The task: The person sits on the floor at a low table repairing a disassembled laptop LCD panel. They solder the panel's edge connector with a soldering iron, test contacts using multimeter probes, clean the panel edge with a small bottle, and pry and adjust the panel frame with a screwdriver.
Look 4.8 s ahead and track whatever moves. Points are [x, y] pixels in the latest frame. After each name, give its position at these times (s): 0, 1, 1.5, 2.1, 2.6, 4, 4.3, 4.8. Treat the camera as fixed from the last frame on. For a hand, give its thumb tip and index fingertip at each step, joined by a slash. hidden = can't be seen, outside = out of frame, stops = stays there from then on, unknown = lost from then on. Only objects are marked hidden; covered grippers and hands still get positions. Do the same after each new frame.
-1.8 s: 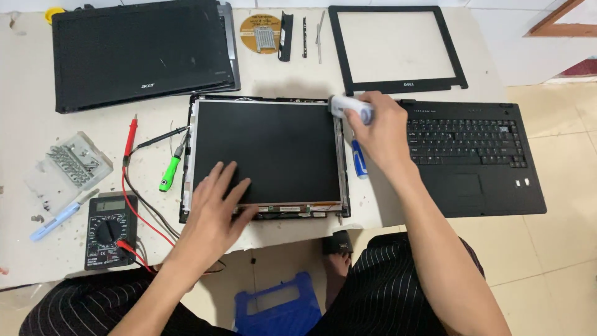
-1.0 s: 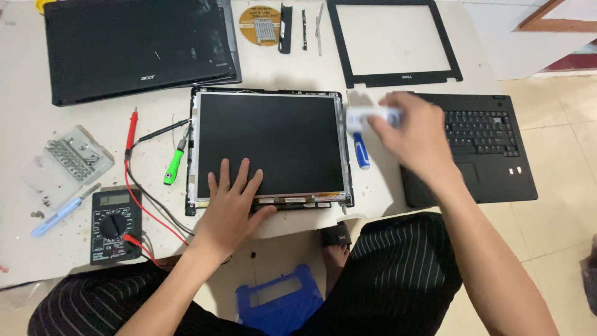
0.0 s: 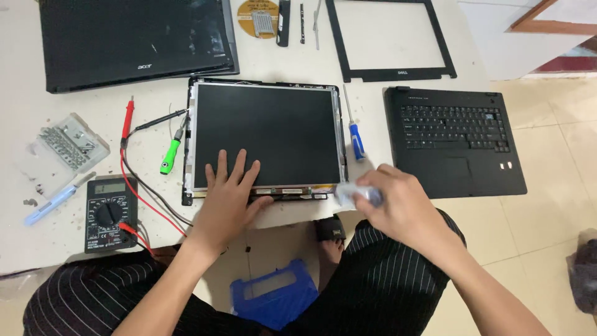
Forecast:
white cleaning brush bottle: [358, 194] [325, 161] [222, 171] [193, 160] [181, 120] [319, 69] [373, 71] [385, 97]
left hand: [270, 201]/[259, 166] [255, 225]/[249, 194] [267, 239]/[264, 203] [274, 240]/[277, 204] [260, 231]/[268, 199] [259, 236]/[229, 180] [256, 236]/[228, 181] [254, 235]/[228, 181]
right hand: [357, 201]/[357, 192] [315, 164]/[321, 150] [222, 175]/[227, 160] [197, 165]/[201, 150] [188, 125]/[196, 110] [324, 58]/[333, 64] [374, 70]/[384, 66] [384, 105]/[395, 103]

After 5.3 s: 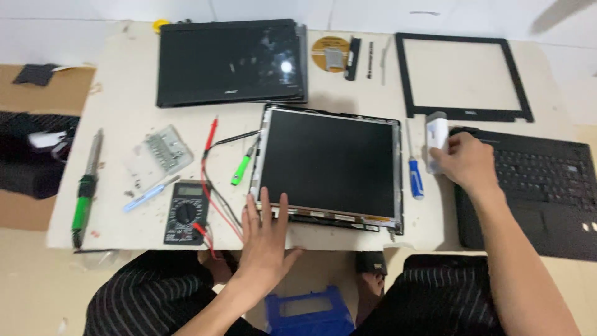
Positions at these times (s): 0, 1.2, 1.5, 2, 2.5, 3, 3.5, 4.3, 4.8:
light blue cleaning pen: [150, 193] [151, 194] [172, 200] [307, 209] [312, 195] [305, 200] stops
left hand: [302, 250]/[284, 197] [150, 203]/[142, 198] [170, 212]/[173, 201] [297, 215]/[313, 199] [313, 200]/[317, 188] [308, 202]/[317, 193] [304, 200]/[319, 193] [309, 208]/[320, 191] [311, 205]/[322, 193]
right hand: [434, 152]/[447, 147] [422, 139]/[419, 136] [401, 155]/[392, 142] [338, 204]/[331, 193] [337, 190]/[332, 189] [329, 197]/[323, 199] [338, 196]/[331, 189] [336, 194]/[331, 192] [335, 194]/[329, 176]

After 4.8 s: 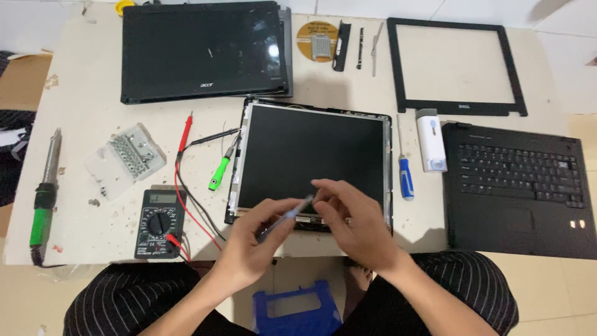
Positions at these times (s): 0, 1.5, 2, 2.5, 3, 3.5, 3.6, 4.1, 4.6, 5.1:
light blue cleaning pen: [287, 216] [412, 135] [410, 149] [420, 141] [416, 160] [410, 199] [417, 197] [371, 241] [387, 224] [415, 226]
left hand: [292, 220]/[303, 204] [309, 228]/[307, 217] [311, 229]/[309, 217] [311, 228]/[310, 215] [311, 229]/[311, 216] [312, 228]/[313, 216] [311, 230]/[312, 218] [363, 258]/[357, 245] [347, 253]/[343, 220] [329, 238]/[332, 219]
right hand: [318, 205]/[312, 185] [413, 134]/[405, 129] [408, 148]/[401, 154] [420, 138]/[407, 143] [411, 157]/[406, 165] [401, 200]/[401, 208] [410, 198]/[405, 208] [370, 226]/[371, 247] [388, 227]/[387, 225] [406, 223]/[407, 223]

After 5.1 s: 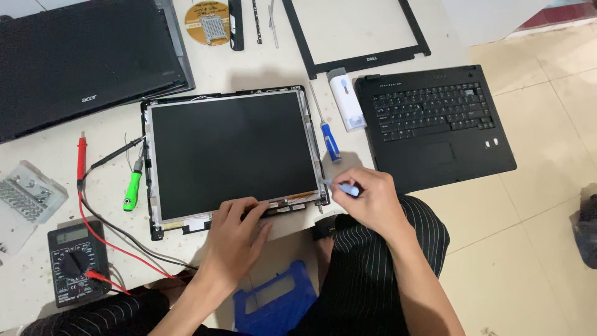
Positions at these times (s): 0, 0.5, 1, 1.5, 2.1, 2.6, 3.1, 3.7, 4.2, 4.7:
light blue cleaning pen: [343, 187] [344, 187] [348, 186] [326, 193] [323, 196] [318, 200] [323, 199] [347, 196] [358, 210] [344, 214]
left hand: [268, 223]/[266, 203] [266, 228]/[266, 204] [267, 222]/[266, 203] [271, 222]/[271, 201] [262, 209]/[264, 202] [258, 209]/[256, 205] [252, 209]/[252, 205] [237, 214]/[236, 208] [199, 227]/[200, 223] [204, 233]/[204, 225]
right hand: [334, 187]/[335, 186] [336, 187]/[334, 188] [339, 184]/[337, 188] [323, 196]/[319, 191] [320, 199]/[314, 192] [319, 204]/[310, 197] [319, 203]/[312, 197] [339, 199]/[336, 191] [350, 211]/[348, 204] [336, 216]/[333, 209]

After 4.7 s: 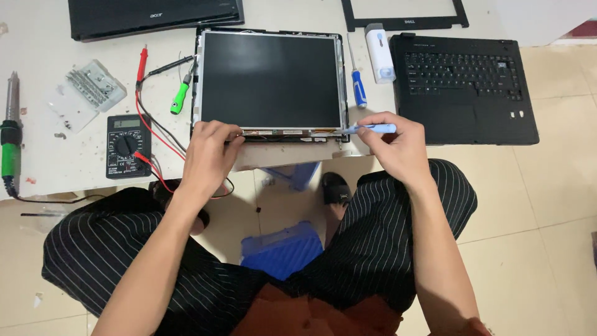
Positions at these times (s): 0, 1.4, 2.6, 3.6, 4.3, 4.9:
light blue cleaning pen: [368, 129] [251, 112] [229, 108] [231, 115] [174, 109] [132, 61]
left hand: [239, 141]/[240, 133] [187, 124]/[188, 128] [186, 125]/[192, 126] [221, 132]/[223, 118] [174, 114]/[190, 110] [134, 73]/[129, 69]
right hand: [360, 130]/[358, 124] [251, 122]/[247, 116] [230, 120]/[225, 114] [235, 126]/[231, 119] [152, 130]/[110, 116] unknown

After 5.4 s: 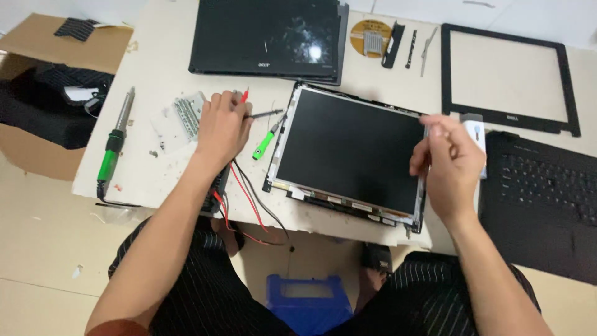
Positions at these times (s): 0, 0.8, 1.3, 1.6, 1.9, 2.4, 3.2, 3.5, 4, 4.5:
thin piece of solder wire: [271, 115] hidden hidden [344, 188] [339, 189] [308, 177] hidden hidden hidden hidden
green-handled soldering iron: [116, 140] [116, 140] [116, 140] [116, 140] [116, 140] [116, 140] [116, 140] [116, 140] [96, 164] [449, 189]
left hand: [250, 123]/[247, 113] [276, 119]/[268, 117] [290, 120]/[290, 125] [338, 190]/[339, 188] [328, 189]/[327, 189] [287, 187]/[284, 190] [161, 122]/[153, 106] [144, 120]/[131, 106] [88, 135]/[98, 136] [235, 143]/[225, 140]
right hand: [438, 128]/[423, 119] [389, 171]/[376, 162] [370, 183]/[359, 171] [355, 179]/[346, 187] [350, 188]/[347, 190] [327, 170]/[327, 179] [199, 154]/[200, 157] [164, 123]/[170, 128] [115, 208]/[120, 206] [438, 199]/[473, 201]

